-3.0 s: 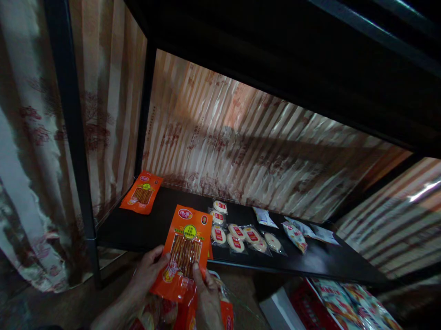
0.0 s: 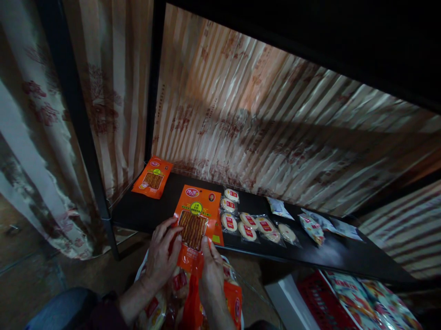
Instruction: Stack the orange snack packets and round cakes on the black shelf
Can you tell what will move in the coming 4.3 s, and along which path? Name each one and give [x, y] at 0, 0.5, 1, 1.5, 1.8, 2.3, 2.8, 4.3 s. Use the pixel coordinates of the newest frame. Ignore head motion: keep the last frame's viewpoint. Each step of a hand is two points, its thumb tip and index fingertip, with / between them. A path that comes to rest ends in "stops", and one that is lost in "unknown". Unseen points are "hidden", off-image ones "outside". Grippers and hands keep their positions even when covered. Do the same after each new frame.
orange snack packet: [193, 229] [186, 226] [177, 218] [161, 200] [157, 189] [151, 182] stops
left hand: [178, 236]/[182, 229] [174, 244]/[179, 226] [164, 222]/[160, 211] [148, 198]/[148, 195] [141, 197]/[140, 191] [139, 197]/[138, 188] [137, 195]/[137, 187] [145, 209]/[148, 200]
right hand: [205, 238]/[198, 236] [187, 238]/[182, 230] [188, 225]/[185, 225] [167, 208]/[166, 207] [165, 198]/[163, 197] [161, 190]/[159, 190] [160, 190]/[160, 191] [160, 192]/[163, 186]

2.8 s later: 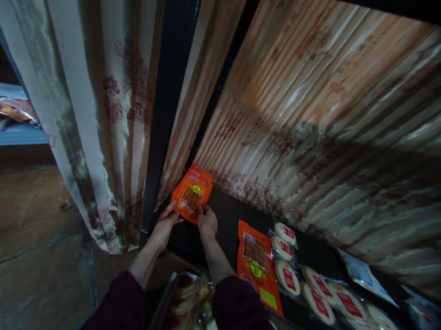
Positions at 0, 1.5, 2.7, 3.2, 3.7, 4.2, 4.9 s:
left hand: [179, 212]/[178, 201] [184, 229]/[188, 219] unknown

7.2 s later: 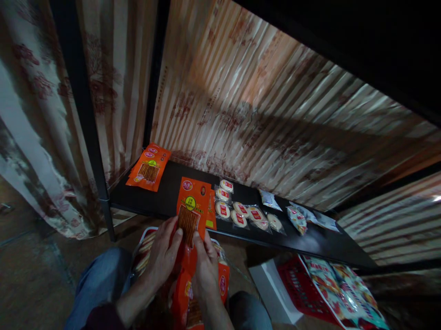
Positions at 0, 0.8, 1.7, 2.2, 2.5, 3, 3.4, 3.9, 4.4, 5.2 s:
orange snack packet: [189, 219] [172, 215] [180, 211] [180, 213] [167, 209] [155, 202] [151, 190] [148, 180] [147, 175] [149, 172]
left hand: [178, 229]/[180, 218] [161, 220]/[172, 218] [175, 224]/[176, 210] [168, 223]/[169, 211] [153, 215]/[154, 207] [140, 206]/[144, 198] [136, 196]/[140, 188] [131, 185]/[138, 177] [131, 180]/[137, 172] [138, 178]/[139, 171]
right hand: [197, 233]/[197, 224] [171, 234]/[174, 218] [169, 247]/[182, 220] unknown

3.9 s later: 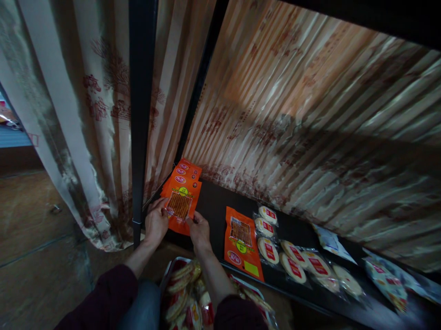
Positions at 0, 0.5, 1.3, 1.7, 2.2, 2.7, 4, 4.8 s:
orange snack packet: [180, 204] [179, 197] [180, 194] [180, 192] [180, 192] [179, 192] [177, 194] [177, 198]
left hand: [162, 209]/[169, 199] [162, 202]/[168, 193] [169, 200]/[170, 191] [175, 200]/[174, 191] [175, 199]/[172, 189] [174, 198]/[170, 188] [176, 208]/[179, 201] [217, 328]/[231, 306]
right hand: [188, 216]/[184, 213] [186, 209]/[184, 206] [187, 207]/[194, 196] [187, 205]/[192, 195] [189, 199]/[194, 193] [188, 198]/[193, 193] [197, 217]/[192, 210] [232, 285]/[222, 273]

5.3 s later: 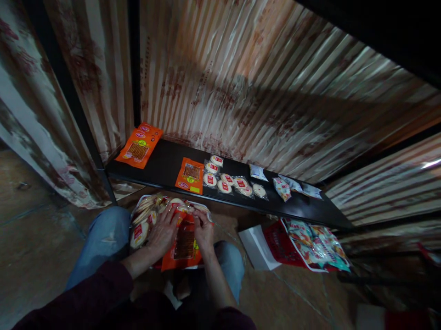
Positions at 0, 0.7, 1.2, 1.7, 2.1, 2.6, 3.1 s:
orange snack packet: [184, 242] [185, 241] [186, 245] [187, 233] [191, 219] [189, 210] [186, 204]
left hand: [175, 227]/[180, 215] [177, 235]/[185, 225] [175, 236]/[181, 235] [177, 222]/[172, 225] [179, 212]/[173, 215] [177, 206]/[173, 206] [171, 205]/[175, 199]
right hand: [197, 216]/[192, 212] [200, 239]/[198, 231] [202, 242]/[202, 234] [205, 235]/[215, 228] [201, 224]/[203, 217] [194, 215]/[195, 213] [190, 209]/[190, 207]

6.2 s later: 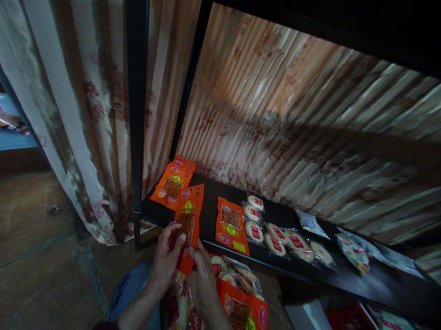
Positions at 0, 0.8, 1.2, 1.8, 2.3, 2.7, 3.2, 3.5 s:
orange snack packet: [187, 227] [179, 213] [177, 202] [174, 190] stops
left hand: [182, 234]/[180, 228] [171, 225]/[173, 214] [172, 217]/[174, 206] [171, 204]/[171, 195] stops
right hand: [192, 250]/[189, 238] [182, 227]/[184, 219] [180, 216]/[183, 210] [178, 200]/[179, 195] [178, 197]/[178, 193] [179, 199]/[181, 189] [180, 202]/[182, 192] [181, 203]/[181, 192]

